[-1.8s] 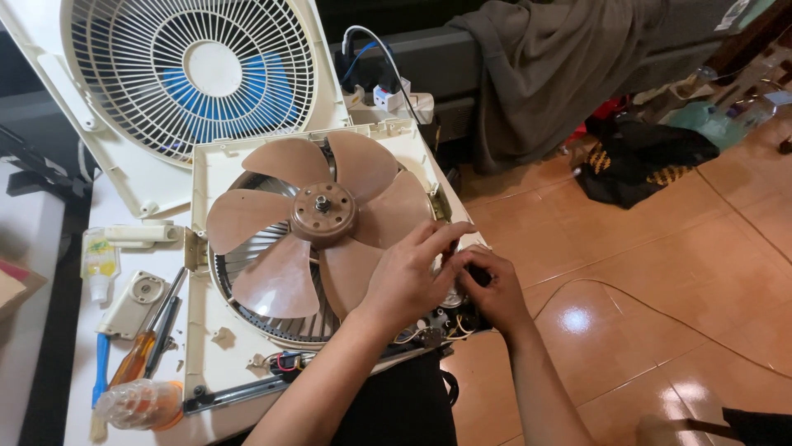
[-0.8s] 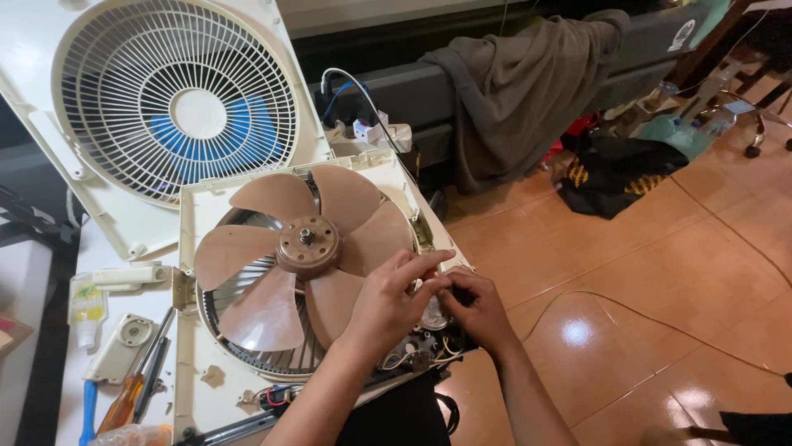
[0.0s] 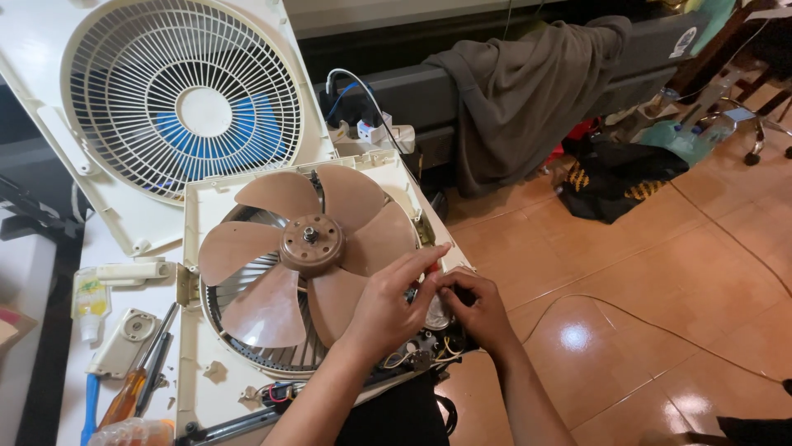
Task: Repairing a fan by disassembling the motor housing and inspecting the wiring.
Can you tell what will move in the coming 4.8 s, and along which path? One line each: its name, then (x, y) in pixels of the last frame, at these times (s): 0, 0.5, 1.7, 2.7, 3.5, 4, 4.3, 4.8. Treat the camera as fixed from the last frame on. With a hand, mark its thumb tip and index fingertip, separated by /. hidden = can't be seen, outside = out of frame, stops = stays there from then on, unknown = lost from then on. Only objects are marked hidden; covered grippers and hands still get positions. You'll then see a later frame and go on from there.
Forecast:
red and black screwdriver: (433, 266) (427, 277) (422, 271) (406, 267) (364, 299) (336, 318) (308, 328) (305, 332)
left hand: (440, 278)/(450, 253) (445, 284)/(443, 262) (436, 281)/(439, 263) (431, 271)/(418, 257) (388, 302)/(377, 284) (360, 322)/(350, 303) (331, 323)/(329, 304) (324, 327)/(327, 310)
right hand: (437, 292)/(432, 291) (438, 295)/(433, 293) (431, 298)/(429, 293) (437, 300)/(433, 295) (433, 303)/(420, 299) (427, 299)/(417, 289) (429, 299)/(424, 298) (425, 296)/(409, 285)

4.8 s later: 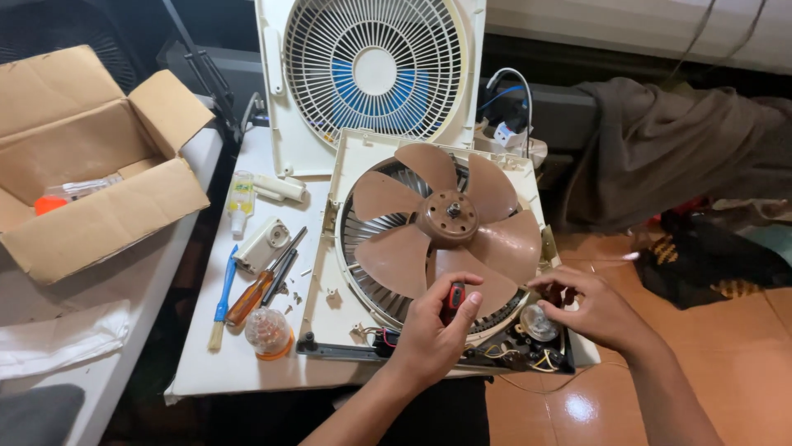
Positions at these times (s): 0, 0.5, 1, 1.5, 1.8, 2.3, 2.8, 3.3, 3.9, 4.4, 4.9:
red and black screwdriver: (455, 299) (453, 300) (453, 318) (360, 363) (349, 359) (396, 350) (579, 295) (599, 301) (588, 303) (594, 308) (597, 310)
small metal screw: hidden (566, 300) (519, 288) hidden hidden hidden hidden hidden hidden hidden hidden
left hand: (477, 301)/(481, 286) (476, 302)/(482, 287) (473, 321)/(481, 305) (386, 356)/(393, 337) (371, 355)/(378, 340) (392, 368)/(425, 333) (582, 317)/(587, 283) (596, 320)/(607, 293) (587, 321)/(598, 293) (592, 323)/(604, 298) (597, 326)/(610, 301)
right hand: (546, 310)/(533, 293) (549, 309)/(538, 296) (528, 296)/(523, 287) (287, 278)/(280, 277) (287, 273)/(286, 283) (416, 264)/(410, 250) (566, 304)/(566, 297) (555, 320)/(563, 315) (572, 310)/(564, 300) (577, 310)/(568, 301) (577, 313)/(568, 305)

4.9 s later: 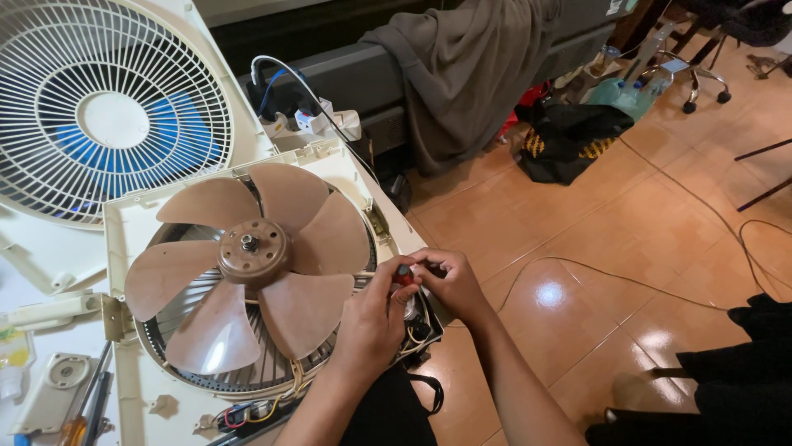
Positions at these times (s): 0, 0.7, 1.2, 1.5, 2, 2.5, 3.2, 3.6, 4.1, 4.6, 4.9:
red and black screwdriver: (403, 275) (415, 279) (419, 274) (411, 278) (405, 275) (403, 281) (402, 290) (369, 274) (373, 278) (399, 278) (411, 286)
left hand: (411, 289)/(409, 261) (418, 294)/(405, 283) (424, 293)/(405, 279) (415, 300)/(396, 274) (409, 302)/(405, 254) (410, 290)/(415, 247) (406, 296)/(416, 264) (380, 277)/(379, 254) (385, 290)/(375, 259) (406, 289)/(409, 260) (415, 296)/(427, 261)
right hand: (415, 273)/(407, 270) (414, 292)/(412, 268) (416, 284)/(413, 265) (410, 297)/(409, 280) (414, 290)/(401, 271) (419, 300)/(415, 292) (415, 313)/(409, 289) (420, 312)/(411, 298) (412, 306)/(409, 301) (427, 313)/(415, 297) (426, 310)/(421, 297)

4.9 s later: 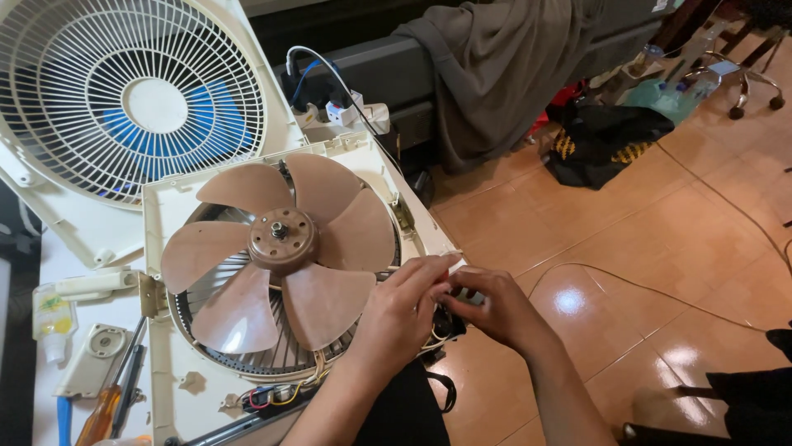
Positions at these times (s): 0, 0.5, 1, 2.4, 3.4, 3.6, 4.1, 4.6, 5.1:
red and black screwdriver: (438, 279) (429, 280) hidden (375, 297) (347, 339) (292, 384) outside outside outside
clear plastic timer cover: hidden hidden hidden (419, 297) (394, 325) (391, 322) (384, 315) stops
small metal screw: hidden hidden hidden hidden hidden (331, 335) (65, 405) hidden hidden
left hand: (441, 289)/(456, 255) (443, 298)/(464, 274) (446, 293)/(457, 265) (395, 301)/(383, 272) (360, 338)/(360, 319) (323, 361)/(324, 345) outside outside outside
right hand: (449, 305)/(445, 291) (451, 307)/(445, 286) (449, 305)/(442, 287) (428, 302)/(428, 299) (391, 326)/(385, 319) (353, 353)/(347, 342) (113, 397)/(89, 400) (133, 367)/(132, 382) (209, 392)/(195, 377)

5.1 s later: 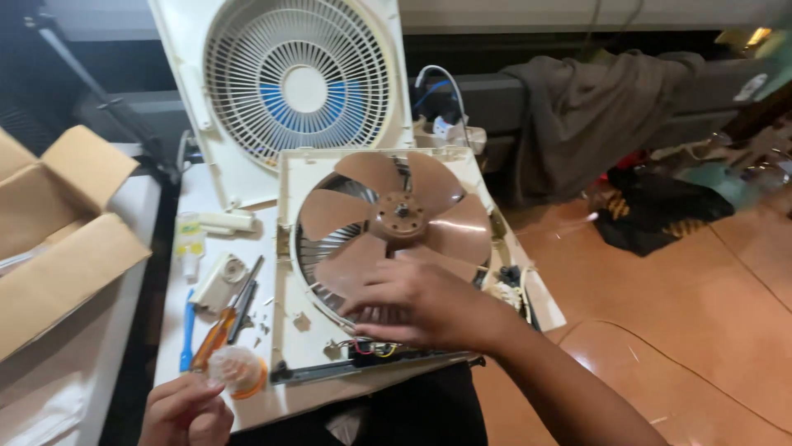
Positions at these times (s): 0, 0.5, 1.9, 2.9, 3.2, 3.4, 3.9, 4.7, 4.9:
red and black screwdriver: (272, 386) (352, 369) hidden hidden hidden hidden hidden hidden hidden
clear plastic timer cover: (481, 310) (481, 310) (457, 273) (440, 268) stops
white wire loop: (527, 277) (527, 277) (535, 304) (540, 266) (540, 266) (540, 266) hidden hidden hidden
left hand: (210, 402)/(210, 387) (380, 356)/(386, 345) (451, 268)/(449, 255) (438, 267)/(432, 249) (449, 291)/(449, 281) (447, 306)/(448, 297) (436, 336)/(442, 324) stops
right hand: (365, 325)/(355, 310) (539, 322)/(537, 305) (528, 287)/(527, 280) (530, 315)/(527, 305) (528, 316)/(518, 303) (528, 317)/(520, 307) (525, 319)/(516, 281) (522, 318)/(507, 284) (522, 314)/(504, 283)

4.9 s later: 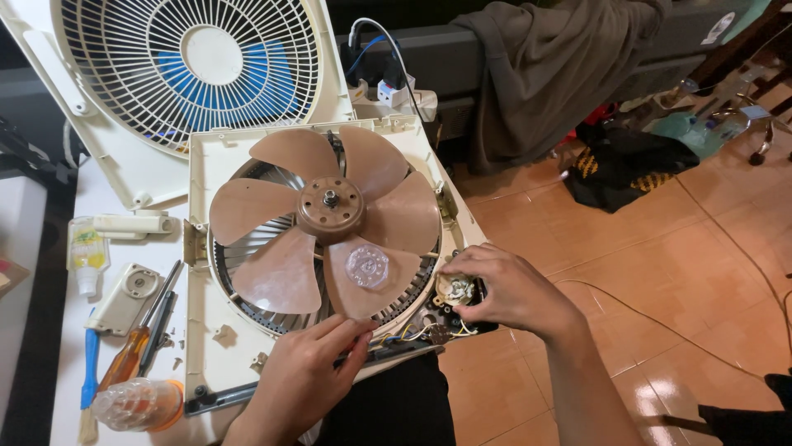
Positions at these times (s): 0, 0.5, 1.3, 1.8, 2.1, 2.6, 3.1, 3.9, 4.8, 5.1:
red and black screwdriver: hidden hidden hidden hidden hidden hidden hidden (365, 322) (371, 324) (410, 360)
white wire loop: hidden hidden hidden hidden hidden hidden hidden (484, 276) (490, 290) (498, 292)
left hand: (363, 344)/(371, 330) (363, 344)/(371, 328) (364, 344)/(371, 330) (393, 363)/(389, 338) (396, 361)/(393, 339) (395, 364)/(393, 341) (395, 364)/(393, 340) (388, 310)/(352, 256) (387, 313)/(378, 271) (422, 348)/(426, 324)
right hand: (463, 307)/(443, 273) (460, 311)/(442, 271) (460, 308)/(442, 275) (460, 310)/(444, 277) (459, 312)/(444, 277) (466, 310)/(443, 272) (475, 309)/(461, 273) (483, 259)/(481, 255) (492, 257)/(485, 258) (514, 253)/(501, 264)

